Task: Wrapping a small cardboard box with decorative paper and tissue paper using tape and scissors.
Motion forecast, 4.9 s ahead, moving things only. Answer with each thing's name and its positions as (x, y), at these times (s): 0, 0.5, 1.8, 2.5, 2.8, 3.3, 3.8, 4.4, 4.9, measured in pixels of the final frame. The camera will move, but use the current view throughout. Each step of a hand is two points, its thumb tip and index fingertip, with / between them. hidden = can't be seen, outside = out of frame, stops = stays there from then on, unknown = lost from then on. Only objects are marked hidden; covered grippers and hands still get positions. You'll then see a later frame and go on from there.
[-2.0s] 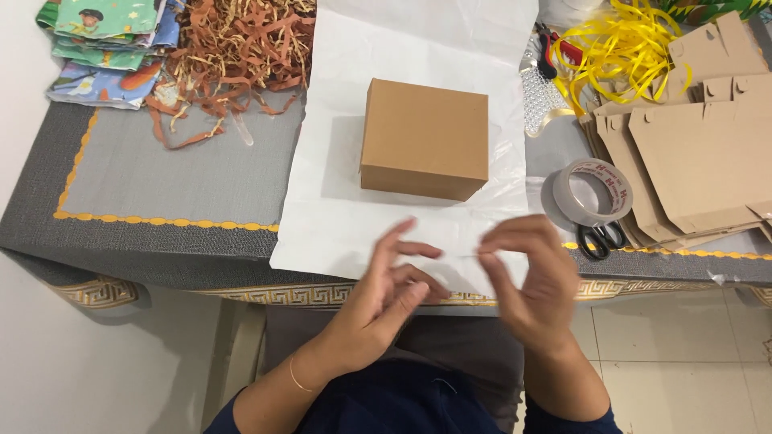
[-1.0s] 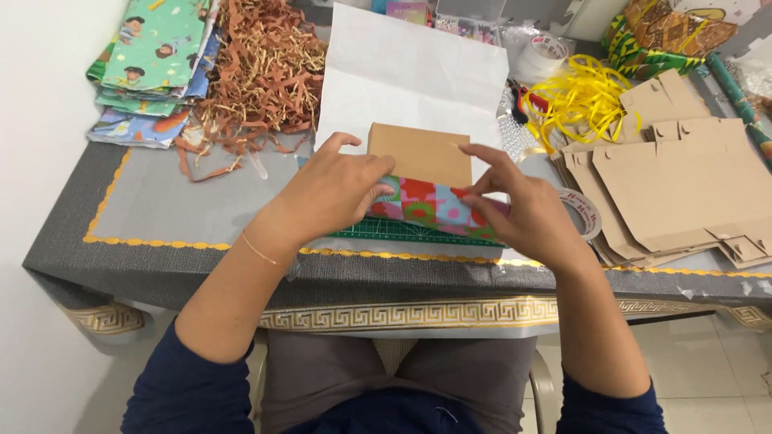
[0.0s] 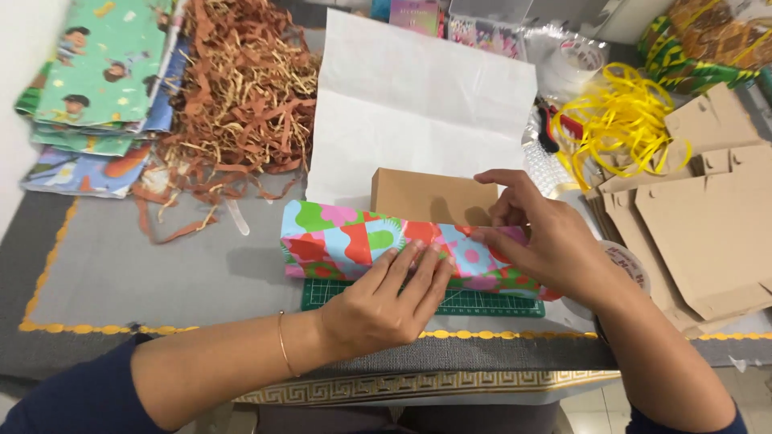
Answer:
colorful floral wrapping paper: (420, 157) (415, 158) (415, 158) (427, 152) (405, 220) (427, 240) (428, 236) (438, 238) (460, 246)
left hand: (440, 280)/(447, 263) (437, 265)/(443, 258) (432, 265)/(445, 258) (435, 270)/(447, 254) (443, 267)/(453, 250) (430, 378)/(421, 369) (452, 250)/(455, 189) (458, 284)/(449, 168) (468, 309)/(420, 165)
right hand: (476, 236)/(482, 180) (450, 223)/(450, 224) (454, 197)/(457, 175) (493, 39)/(505, 31) (513, 209)/(506, 203) (459, 308)/(448, 306) (540, 284)/(526, 281) (466, 331)/(479, 290) (450, 319)/(466, 267)

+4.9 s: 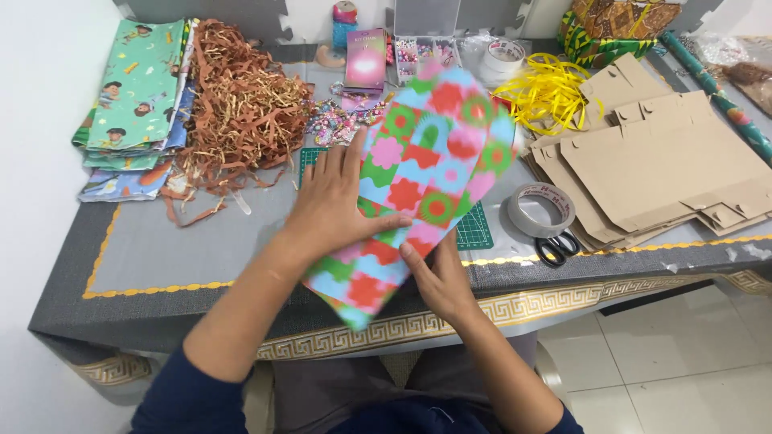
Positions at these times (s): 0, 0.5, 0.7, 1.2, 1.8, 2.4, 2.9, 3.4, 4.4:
colorful floral wrapping paper: (410, 193) (344, 148) (370, 175) (393, 208) (397, 208) (393, 202) (373, 179) stops
roll of clear tape: (540, 210) (540, 210) (540, 210) (540, 210) (540, 210) (540, 210) (540, 210) (532, 218) (433, 288)
left hand: (413, 227)/(362, 129) (411, 247)/(359, 185) (404, 249)/(394, 206) (394, 263)/(403, 233) (403, 244)/(414, 199) (379, 242)/(371, 237) (366, 211)/(363, 210) (383, 220)/(374, 213) (419, 308)/(419, 267)
right hand: (404, 241)/(418, 210) (416, 242)/(397, 200) (414, 230)/(401, 229) (422, 252)/(425, 261) (420, 251)/(420, 258) (416, 234)/(421, 243) (472, 211)/(481, 196) (540, 243)/(535, 237) (476, 292)/(460, 268)

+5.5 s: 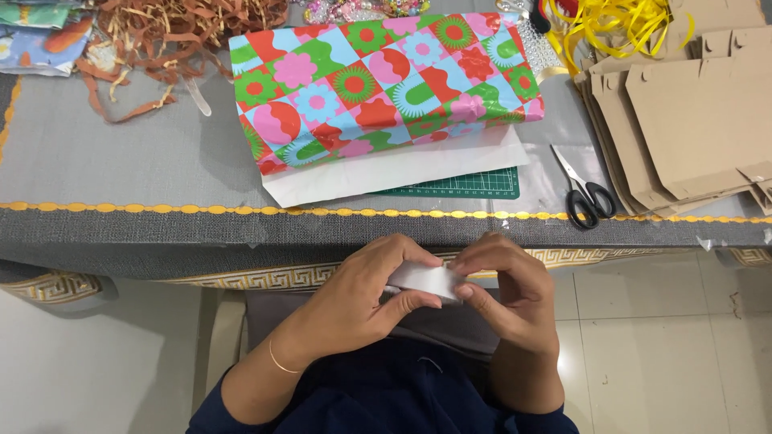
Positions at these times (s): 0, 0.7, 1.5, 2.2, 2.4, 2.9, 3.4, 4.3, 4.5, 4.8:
roll of clear tape: (425, 282) (421, 291) (418, 290) (418, 287) (418, 284) (419, 285) (435, 288) (422, 239) (416, 238) (407, 239)
black-handled scissors: (584, 194) (584, 194) (584, 194) (584, 194) (584, 194) (584, 194) (584, 194) (582, 193) (578, 198) (534, 256)
left hand: (437, 301)/(434, 270) (433, 297)/(435, 273) (432, 297)/(432, 272) (435, 292)/(427, 271) (434, 293)/(428, 267) (437, 297)/(430, 269) (429, 261)/(443, 244) (448, 253)/(429, 223) (430, 245)/(424, 216) (416, 245)/(417, 217)
right hand: (458, 285)/(458, 276) (453, 297)/(455, 286) (453, 297)/(455, 286) (460, 266)/(454, 273) (463, 264)/(455, 272) (457, 271)/(454, 274) (500, 265)/(491, 271) (591, 213)/(597, 205) (591, 216)/(603, 204) (536, 268)/(536, 226)

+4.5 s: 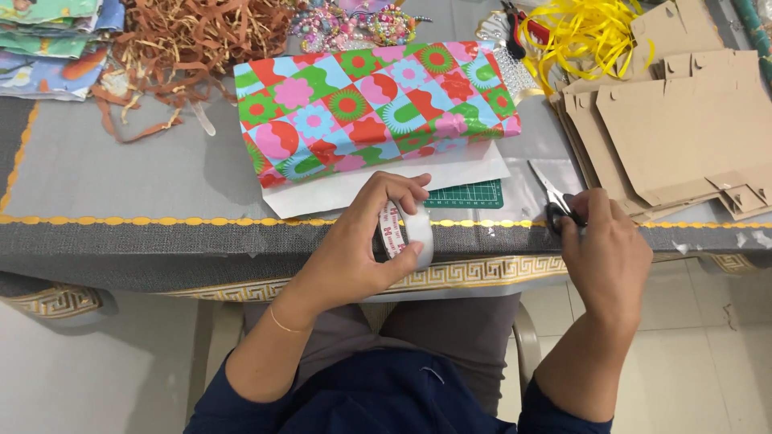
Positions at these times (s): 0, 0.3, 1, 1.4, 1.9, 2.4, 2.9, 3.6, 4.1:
roll of clear tape: (403, 234) (396, 234) (393, 239) (393, 238) (391, 234) (397, 233) (440, 237) (571, 177) (558, 177)
black-handled scissors: (557, 205) (514, 254) (464, 231) (467, 226) (541, 204) (555, 213) stops
second small piece of clear tape: hidden hidden hidden hidden hidden hidden (395, 188) (413, 217) (446, 241)
left hand: (417, 244)/(411, 217) (405, 244)/(405, 217) (402, 251)/(403, 220) (402, 251)/(404, 219) (404, 246)/(399, 196) (408, 248)/(400, 196) (409, 255)/(390, 195) (407, 257)/(397, 213) (431, 296)/(431, 244)
right hand: (571, 221)/(581, 210) (518, 267)/(516, 228) (478, 249)/(460, 208) (483, 241)/(463, 211) (531, 223)/(553, 186) (463, 272)/(466, 182) (469, 241)/(477, 186) (577, 202)/(589, 168) (463, 242)/(463, 221)

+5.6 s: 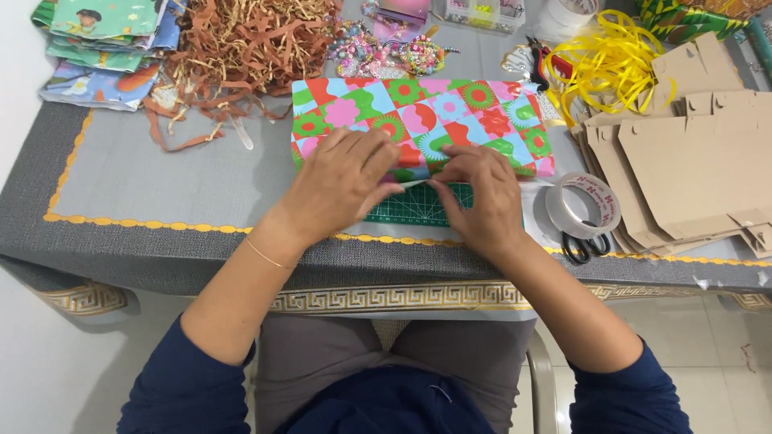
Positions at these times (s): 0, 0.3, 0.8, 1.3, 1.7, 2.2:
left hand: (402, 190)/(397, 159) (403, 169)/(400, 160) stops
right hand: (436, 176)/(443, 173) (438, 174)/(446, 165) (437, 181)/(439, 176) (433, 168)/(434, 170) (434, 164)/(433, 167) (433, 161)/(442, 170)

